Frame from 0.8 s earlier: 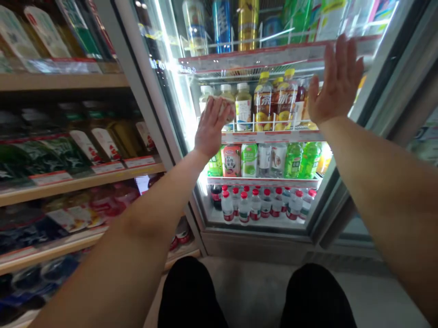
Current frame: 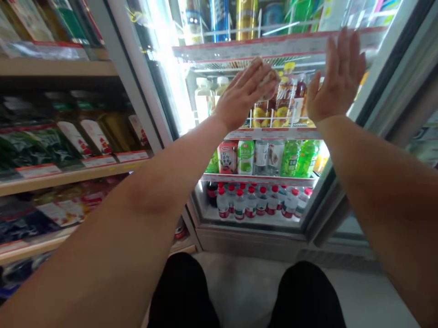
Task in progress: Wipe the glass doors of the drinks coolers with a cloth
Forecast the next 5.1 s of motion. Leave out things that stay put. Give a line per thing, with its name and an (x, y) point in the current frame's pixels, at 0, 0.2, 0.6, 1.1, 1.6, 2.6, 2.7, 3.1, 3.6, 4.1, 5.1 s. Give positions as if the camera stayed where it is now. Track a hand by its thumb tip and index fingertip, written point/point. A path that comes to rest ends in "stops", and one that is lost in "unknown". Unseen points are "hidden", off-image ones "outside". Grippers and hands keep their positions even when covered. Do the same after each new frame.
small beige cloth: (266, 77) (274, 114) (276, 119) (276, 126) (257, 102) (248, 98) (251, 91) (261, 70) outside hidden hidden
left hand: (253, 102)/(275, 93) (261, 118)/(279, 115) (265, 123)/(281, 120) (266, 135)/(280, 133) (246, 127)/(267, 116) (240, 118)/(254, 102) (241, 114)/(255, 97) (249, 87)/(265, 79) outside unknown
right hand: (313, 78)/(328, 38) (313, 75)/(328, 38) (315, 77)/(329, 38) (316, 81)/(330, 38) (317, 76)/(331, 39) (301, 83)/(325, 37) (300, 86)/(325, 35) (299, 92)/(310, 33) unknown

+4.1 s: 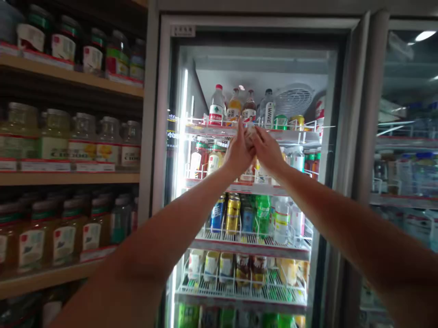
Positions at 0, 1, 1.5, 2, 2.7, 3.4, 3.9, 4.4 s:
small beige cloth: (250, 137) (288, 131) (296, 121) (269, 135) (255, 139) (249, 142) stops
left hand: (252, 147)/(244, 115) (235, 147)/(238, 122) (234, 143)/(237, 122) (231, 142)/(234, 123) (231, 141)/(233, 122) stops
right hand: (253, 133)/(251, 125) (291, 135)/(283, 125) (297, 131)/(293, 112) (276, 135)/(265, 121) (261, 138)/(253, 124) (254, 143)/(245, 131) (260, 138)/(251, 125) (253, 141)/(245, 130)

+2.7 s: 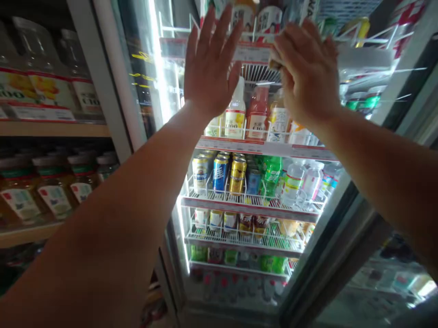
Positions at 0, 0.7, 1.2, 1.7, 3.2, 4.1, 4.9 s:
small beige cloth: (278, 60) (267, 66) (266, 65) (265, 64) hidden hidden (264, 85)
left hand: (236, 65)/(241, 22) (237, 62)/(239, 26) (233, 63)/(238, 29) (231, 64)/(237, 31) (228, 66)/(231, 32) (222, 106)/(231, 83) (226, 112)/(238, 81)
right hand: (291, 55)/(280, 23) (276, 68)/(262, 41) (289, 55)/(274, 29) (275, 64)/(261, 40) unknown

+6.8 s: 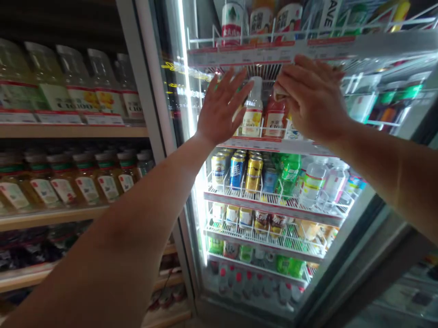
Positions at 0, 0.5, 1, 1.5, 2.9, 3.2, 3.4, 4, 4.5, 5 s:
small beige cloth: (282, 90) (301, 58) (327, 46) (279, 98) (277, 97) (319, 61) (317, 66) (263, 114) (248, 79) (265, 107)
left hand: (242, 110)/(255, 85) (244, 111)/(258, 82) (244, 111)/(257, 83) (245, 112)/(257, 82) (245, 113)/(259, 81) (243, 111)/(258, 84) (244, 112)/(258, 82) (249, 137)/(266, 119) (241, 100)/(251, 79) (242, 110)/(266, 95)
right hand: (288, 85)/(275, 72) (299, 69)/(284, 60) (317, 64)/(309, 46) (292, 93)/(275, 94) (293, 87)/(274, 82) (322, 69)/(300, 56) (320, 76)/(299, 65) (262, 112)/(259, 52) (316, 95)/(333, 43) (313, 94)/(335, 41)

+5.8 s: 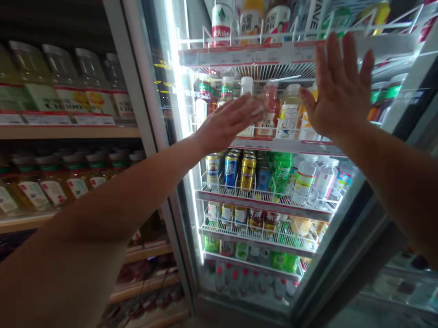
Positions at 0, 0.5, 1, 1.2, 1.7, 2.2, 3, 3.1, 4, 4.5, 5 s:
small beige cloth: (257, 110) (257, 112) (253, 81) (264, 113) (264, 83) (269, 101) (267, 127) (265, 136) (268, 106) (265, 129) (263, 102)
left hand: (236, 111)/(258, 101) (239, 118)/(261, 110) (241, 110)/(263, 101) (247, 117)/(266, 111) (249, 108)/(270, 101) (253, 114)/(273, 105) (246, 127)/(265, 123) (248, 139)/(267, 139) (250, 125)/(271, 120) (248, 137)/(268, 137) (247, 128)/(268, 124)

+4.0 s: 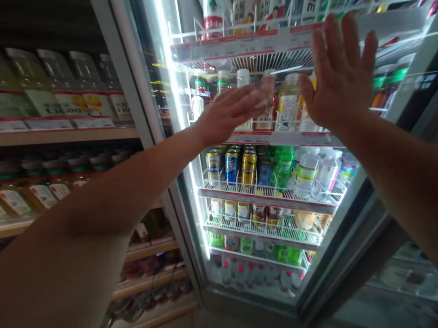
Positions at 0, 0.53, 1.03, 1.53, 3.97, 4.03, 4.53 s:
small beige cloth: (264, 97) (261, 122) (259, 93) (270, 124) hidden hidden hidden
left hand: (245, 118)/(267, 111) (244, 130)/(265, 130) (243, 121)/(264, 116) (250, 128)/(268, 124) unknown

